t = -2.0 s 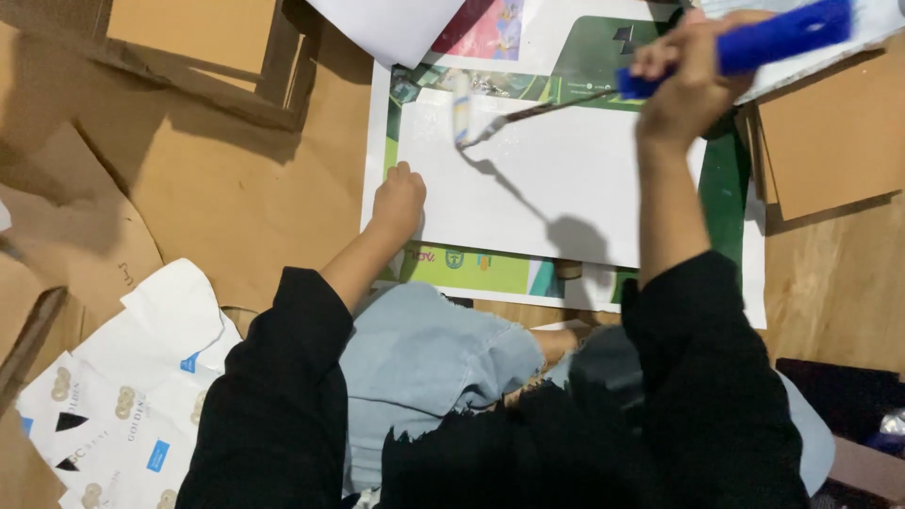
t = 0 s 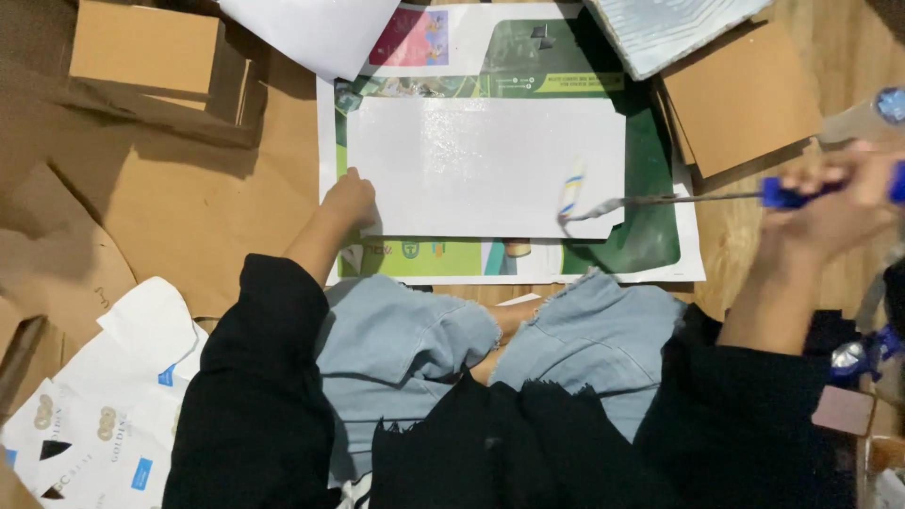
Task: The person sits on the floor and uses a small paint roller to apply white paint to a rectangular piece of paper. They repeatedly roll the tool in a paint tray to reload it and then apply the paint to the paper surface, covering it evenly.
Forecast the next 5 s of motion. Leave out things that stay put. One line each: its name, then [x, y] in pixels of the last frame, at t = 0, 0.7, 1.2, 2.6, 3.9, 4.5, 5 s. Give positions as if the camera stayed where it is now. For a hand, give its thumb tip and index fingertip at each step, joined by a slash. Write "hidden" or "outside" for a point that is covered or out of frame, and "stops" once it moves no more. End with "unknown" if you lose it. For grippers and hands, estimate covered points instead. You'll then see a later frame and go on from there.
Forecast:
small paint roller with blue handle: [771, 194] [679, 215] [680, 232] [658, 215] [644, 211] [595, 244] [754, 252]
left hand: [364, 210]/[363, 204] [364, 215]/[364, 217] [373, 226]/[364, 226] [388, 223]/[366, 217] [357, 172]/[344, 172] stops
right hand: [862, 144]/[845, 174] [735, 189]/[748, 202] [707, 237]/[762, 221] [672, 233]/[680, 241] [706, 166]/[715, 177] [649, 210]/[666, 223] [828, 223]/[832, 239]

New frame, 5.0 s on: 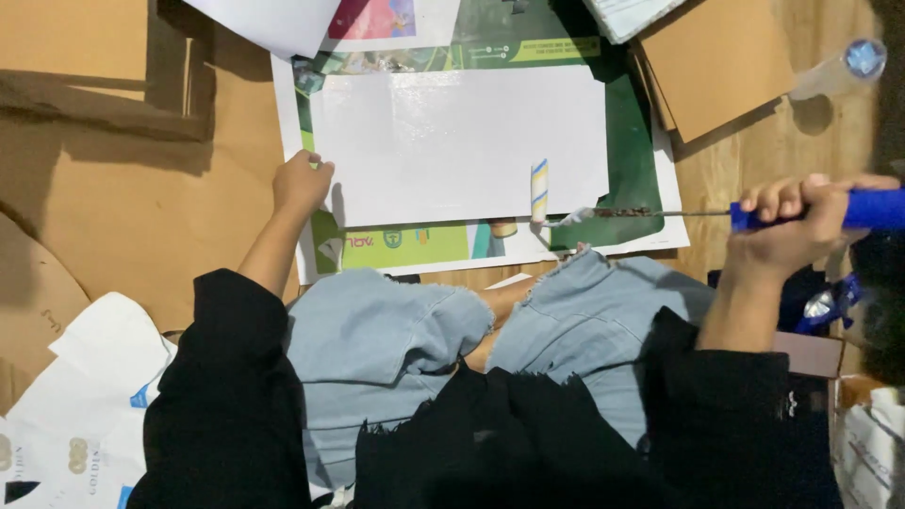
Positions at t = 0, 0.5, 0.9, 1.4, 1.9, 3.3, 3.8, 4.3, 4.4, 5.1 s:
small paint roller with blue handle: [740, 216] [827, 215] [840, 215] [805, 146] [776, 164] [437, 203] [406, 166] [376, 136] [379, 124] [411, 140]
left hand: [325, 161]/[317, 159] [323, 163]/[314, 160] [324, 166]/[313, 160] [332, 169]/[315, 160] [318, 161]/[306, 164] [277, 132]/[273, 139] [244, 124]/[239, 119] [230, 120]/[217, 105] [227, 122]/[215, 108] [259, 125]/[264, 124]
right hand: [812, 184]/[816, 200] outside/[898, 226] outside/[904, 216] [877, 143]/[866, 129] [799, 146]/[782, 175] [472, 162]/[493, 169] [433, 116]/[460, 125] [412, 77]/[434, 95] [419, 65]/[438, 87] [461, 85]/[484, 106]

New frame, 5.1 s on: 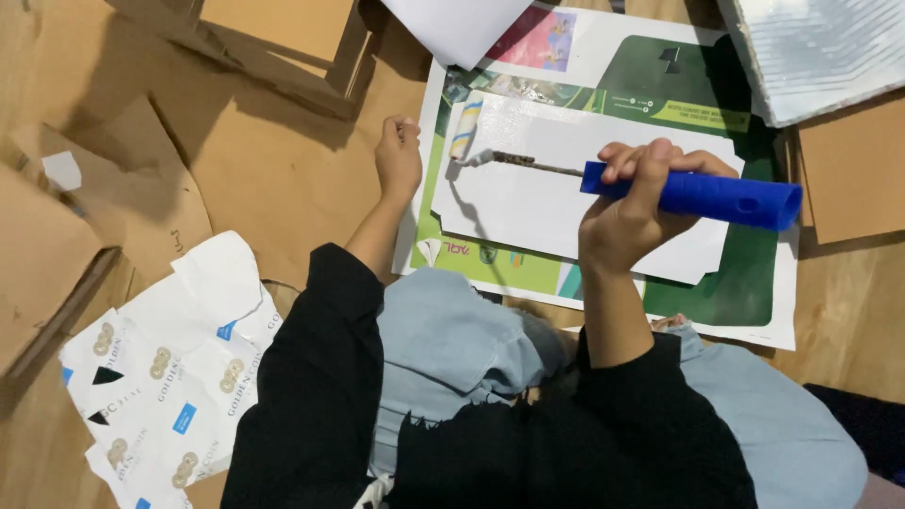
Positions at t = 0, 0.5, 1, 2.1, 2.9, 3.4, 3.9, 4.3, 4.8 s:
small paint roller with blue handle: [593, 177] [664, 211] [629, 257] [750, 155] [611, 105] outside outside outside outside
left hand: [406, 121]/[408, 121] [441, 139]/[431, 153] [435, 136]/[429, 153] [431, 140]/[443, 166] [426, 136]/[443, 168] [428, 134]/[446, 163] [429, 143]/[441, 164] [442, 156]/[436, 168] [443, 158]/[438, 167]
right hand: [667, 138]/[682, 162] [741, 174]/[728, 191] [680, 224]/[707, 234] [831, 125]/[820, 146] [672, 72]/[690, 88] outside unknown

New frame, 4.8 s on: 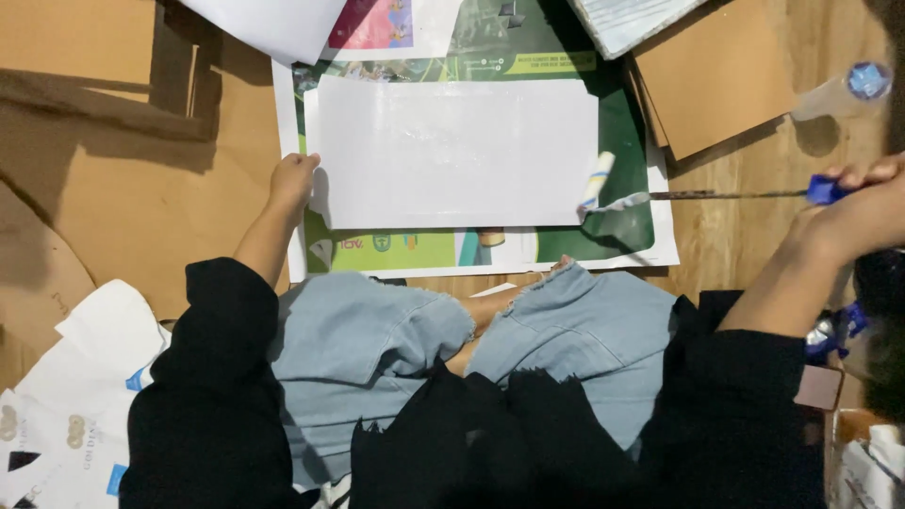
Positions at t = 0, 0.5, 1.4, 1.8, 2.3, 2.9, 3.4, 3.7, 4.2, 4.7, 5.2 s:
small paint roller with blue handle: [819, 189] [811, 158] [755, 90] [743, 84] [723, 79] [725, 77] [724, 76] [726, 76] [726, 78] [725, 85] [693, 63]
white paper sheet with notched corners: [455, 154] [456, 153] [466, 154] [471, 152] [473, 155] [466, 152] [470, 120] [472, 48] [452, 103] [456, 101] [446, 107]
left hand: [312, 156]/[313, 166] [315, 163]/[303, 171] [333, 149]/[326, 136] [336, 151]/[332, 135] [337, 155]/[331, 141] [330, 147]/[344, 115] [347, 91]/[374, 51] [279, 31]/[288, 7] [301, 110]/[310, 90] [311, 115]/[308, 85] [469, 221]/[476, 218]
right hand: [885, 164]/[875, 176] [873, 139]/[861, 148] [816, 144]/[793, 125] [799, 133]/[771, 126] [780, 120]/[745, 130] [781, 119]/[748, 128] [782, 119]/[744, 123] [785, 119]/[747, 124] [786, 119]/[744, 126] [782, 123]/[767, 123] [703, 100]/[720, 80]

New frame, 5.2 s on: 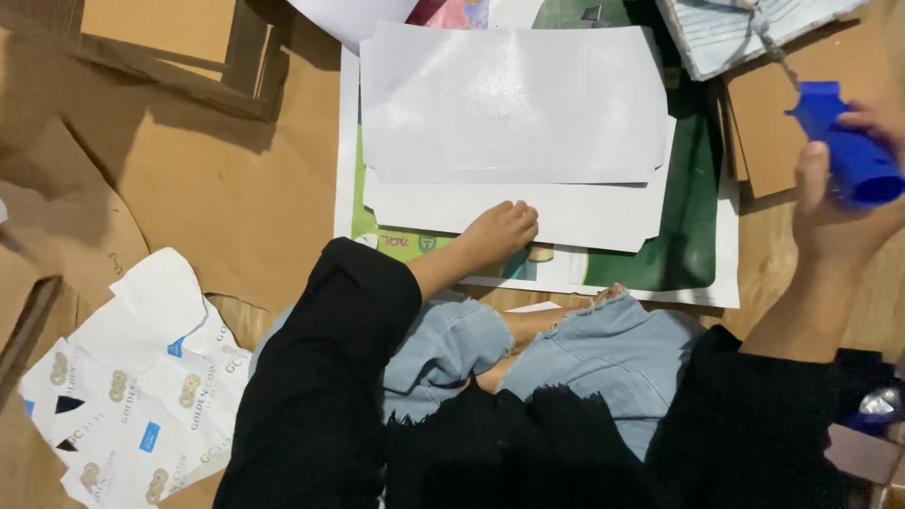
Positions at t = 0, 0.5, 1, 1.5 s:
small paint roller with blue handle: [816, 96] [787, 99] [806, 118] [806, 118]
left hand: [519, 227]/[526, 225] [501, 227]/[506, 234] [499, 220]/[504, 226] [549, 245]/[554, 227]
right hand: [821, 138]/[848, 120] [776, 149]/[794, 126] [791, 158]/[784, 154] [643, 217]/[660, 225]

